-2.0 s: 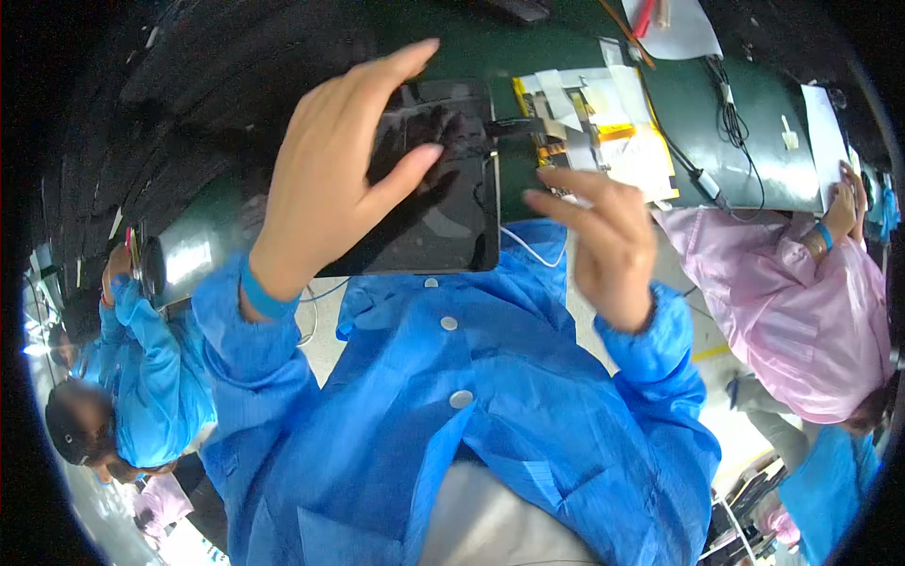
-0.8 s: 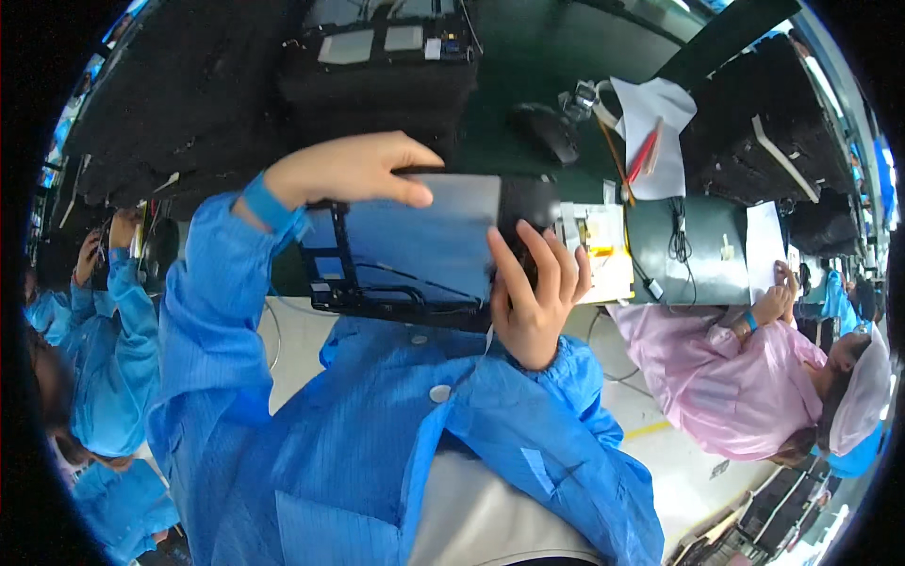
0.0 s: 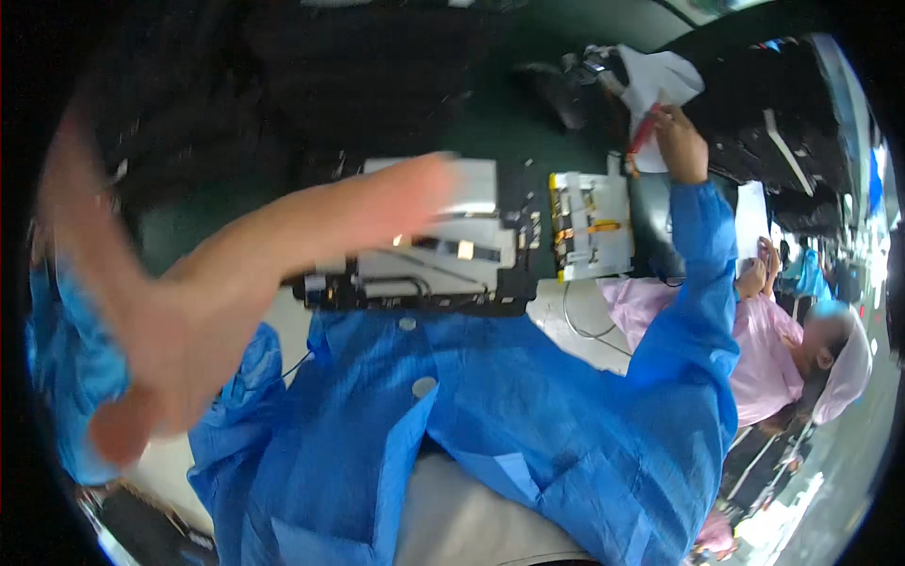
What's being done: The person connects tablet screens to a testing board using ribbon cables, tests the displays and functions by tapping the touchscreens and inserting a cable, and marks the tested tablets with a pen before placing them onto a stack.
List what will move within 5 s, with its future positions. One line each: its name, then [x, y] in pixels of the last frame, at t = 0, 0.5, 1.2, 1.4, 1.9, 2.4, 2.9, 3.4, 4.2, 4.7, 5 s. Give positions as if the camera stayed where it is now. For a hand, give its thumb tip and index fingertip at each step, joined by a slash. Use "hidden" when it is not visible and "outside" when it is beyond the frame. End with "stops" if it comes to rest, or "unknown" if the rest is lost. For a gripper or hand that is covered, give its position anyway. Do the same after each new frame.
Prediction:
black tablet screen assembly: [417, 233] [417, 233] [417, 233] [417, 233] [417, 233] [434, 211] [695, 188] outside outside stops
red marker pen: [645, 130] [747, 168] [549, 308] [547, 312] [569, 325] [640, 245] [707, 154] [751, 76] outside [633, 66] [628, 77]
left hand: [293, 331]/[265, 160] [227, 333]/[237, 346] [241, 318]/[241, 263] [226, 313]/[233, 275] [185, 318]/[181, 298] [115, 270]/[93, 267] [126, 278]/[99, 231] [140, 208]/[136, 119] [131, 178]/[132, 90] [120, 162]/[96, 123] [94, 185]/[90, 139]
right hand: [666, 129]/[656, 114] [738, 139]/[735, 130] [531, 288]/[541, 293] [530, 294]/[541, 300] [547, 307]/[546, 311] [528, 303]/[559, 297] [758, 360]/[771, 337] [734, 57]/[745, 67] outside [613, 58]/[603, 42] [609, 69]/[596, 46]

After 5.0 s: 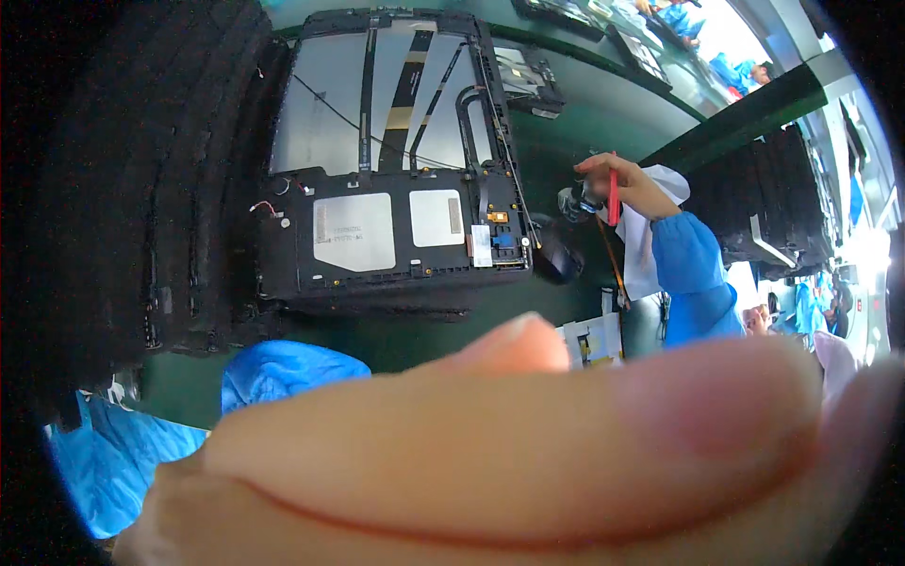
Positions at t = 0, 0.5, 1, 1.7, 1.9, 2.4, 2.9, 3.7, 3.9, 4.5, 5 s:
black tablet screen assembly: [393, 153] [393, 153] [393, 153] [468, 64] [581, 193] [455, 385] [437, 388] [439, 402] [430, 398] stops
red marker pen: [614, 197] [609, 256] [608, 263] stops
right hand: [596, 190]/[582, 166] [613, 251]/[603, 234] [576, 139]/[538, 136] [593, 95]/[570, 66] [707, 224]/[678, 164] [519, 379]/[474, 306] [509, 367]/[466, 346] [434, 465]/[415, 447] [418, 428]/[397, 401] [402, 427]/[386, 391] [388, 437]/[371, 397]

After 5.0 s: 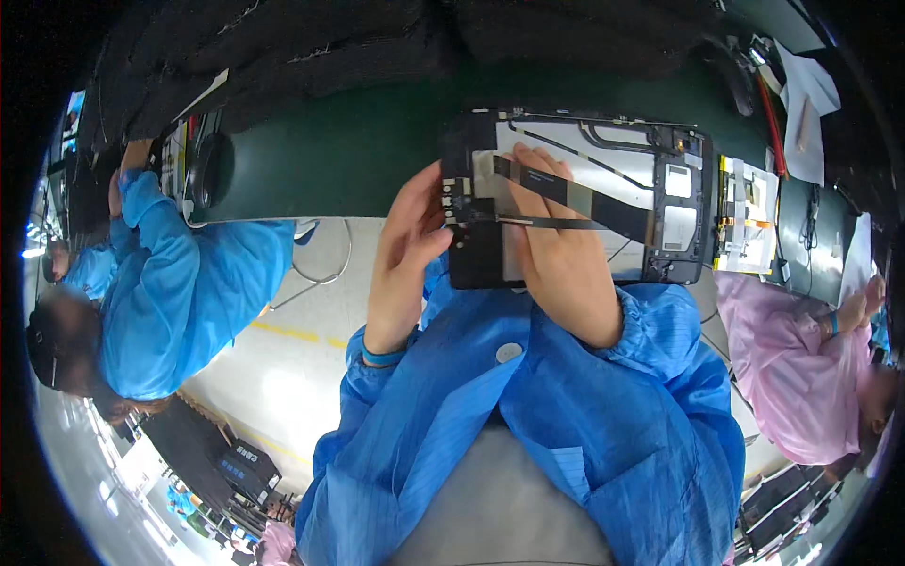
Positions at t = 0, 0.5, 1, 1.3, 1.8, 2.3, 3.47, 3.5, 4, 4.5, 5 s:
black tablet screen assembly: [577, 198] [442, 233] [676, 195] [608, 174] [597, 184] [642, 183] [630, 187] [629, 187] [574, 184] [622, 186] [622, 186]
left hand: [447, 234]/[443, 164] [524, 526]/[582, 388] [672, 309]/[730, 216] [634, 282]/[677, 216] [510, 251]/[491, 138] [678, 214]/[726, 159] [720, 202]/[706, 204] [720, 203]/[705, 205] [683, 195]/[671, 197] [717, 198]/[702, 201] [718, 198]/[703, 200]
right hand: [525, 233]/[516, 169] [564, 300]/[618, 117] [711, 228]/[717, 174] [712, 229]/[719, 189] [705, 222]/[726, 188] [739, 236]/[767, 216] [737, 253]/[751, 216] [737, 254]/[749, 217] [736, 259]/[743, 220] [725, 258]/[728, 216] [718, 254]/[720, 214]

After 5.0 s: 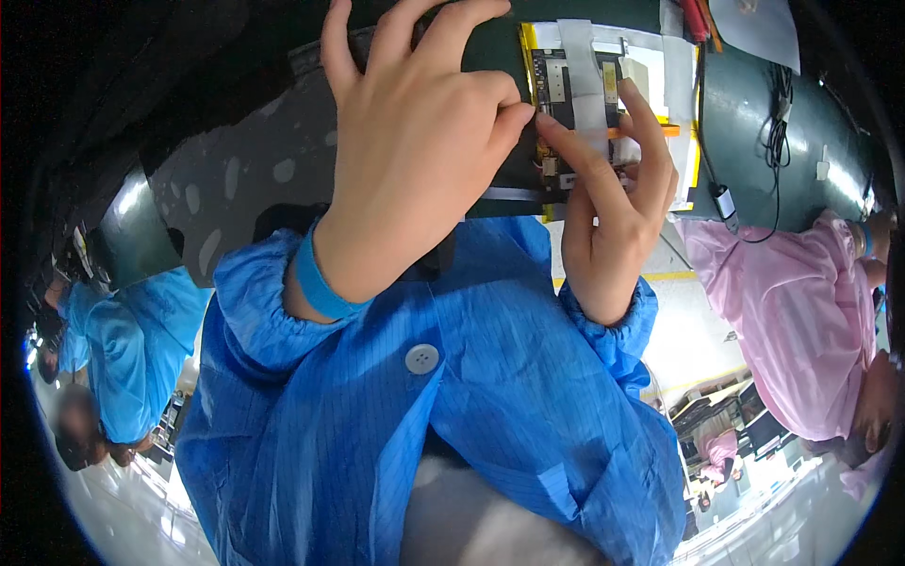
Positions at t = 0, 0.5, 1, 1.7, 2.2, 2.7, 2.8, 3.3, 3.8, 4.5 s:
black tablet screen assembly: [308, 173] [305, 176] [302, 178] [300, 169] [306, 170] [301, 176] [301, 175] [287, 172] stops
left hand: [525, 108]/[494, 118] [549, 90]/[502, 102] [591, 219]/[634, 188] [540, 157]/[561, 145] [522, 143]/[538, 129] [506, 150]/[515, 136] [505, 149]/[514, 134] [541, 193]/[526, 125] [155, 210]/[144, 173] [159, 174]/[159, 128]
right hand: [575, 188]/[553, 129] [620, 206]/[649, 150] [647, 212]/[679, 172] [586, 153]/[631, 110] [591, 173]/[596, 147] [579, 184]/[578, 146] [586, 183]/[577, 145] [602, 185]/[599, 133] [642, 96]/[640, 51] [674, 102]/[664, 65]

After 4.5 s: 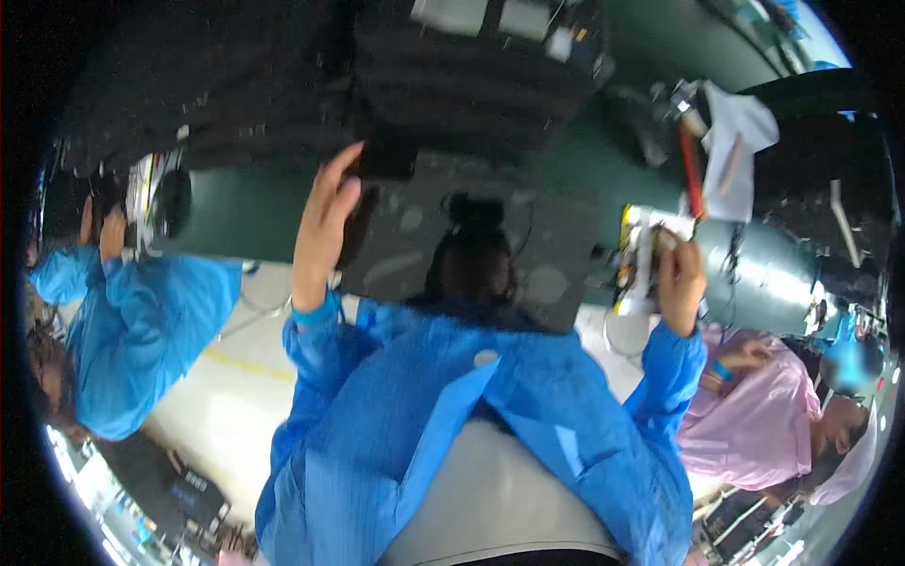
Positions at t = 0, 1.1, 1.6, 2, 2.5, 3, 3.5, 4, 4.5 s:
black tablet screen assembly: [467, 243] [467, 243] [452, 259] [445, 260] [456, 253] [466, 240] [471, 263] [457, 237] [471, 244]
left hand: [356, 185]/[361, 148] [416, 267]/[415, 225] [328, 284]/[324, 240] [368, 304]/[343, 236] [351, 175]/[367, 152] [374, 197]/[377, 190] [384, 266]/[390, 262] [354, 205]/[347, 165] [319, 213]/[337, 181]
right hand: [672, 252]/[669, 232] [684, 282]/[687, 259] [620, 316]/[619, 291] [573, 309]/[565, 286] [587, 309]/[581, 287] [573, 254]/[564, 220] [578, 259]/[591, 215] [517, 303]/[523, 304] [523, 311]/[535, 310]

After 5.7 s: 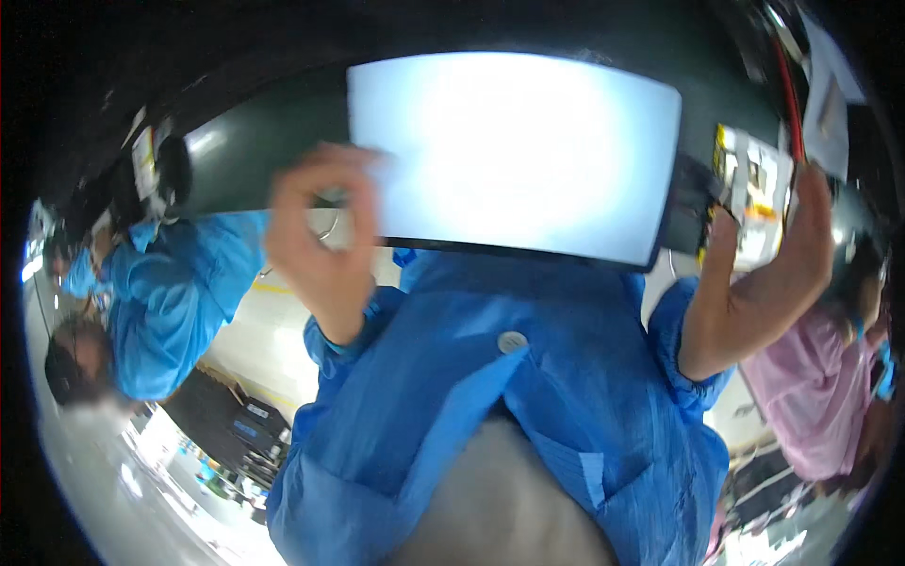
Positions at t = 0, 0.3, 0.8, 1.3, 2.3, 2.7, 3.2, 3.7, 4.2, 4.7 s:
clear protective film: [551, 253] [556, 259] [634, 235] [533, 225] [464, 192] [490, 161] hidden hidden hidden hidden
white cable: hidden hidden hidden hidden hidden hidden hidden [671, 282] [676, 310] [757, 276]
left hand: [378, 181]/[371, 174] [368, 209]/[369, 146] [342, 187]/[333, 125] [321, 192]/[302, 148] [318, 206]/[312, 190] [355, 166]/[344, 126] [280, 214]/[270, 187] [512, 214]/[521, 169] [607, 159]/[649, 88] [601, 125]/[616, 45]
right hand: [701, 229]/[775, 183] [683, 242]/[675, 257] [741, 228]/[725, 208] [642, 184]/[630, 147] [682, 241]/[720, 219] [685, 235]/[694, 217] [405, 355]/[370, 338] [673, 319]/[656, 298] [746, 348]/[706, 355] [701, 261]/[688, 215]

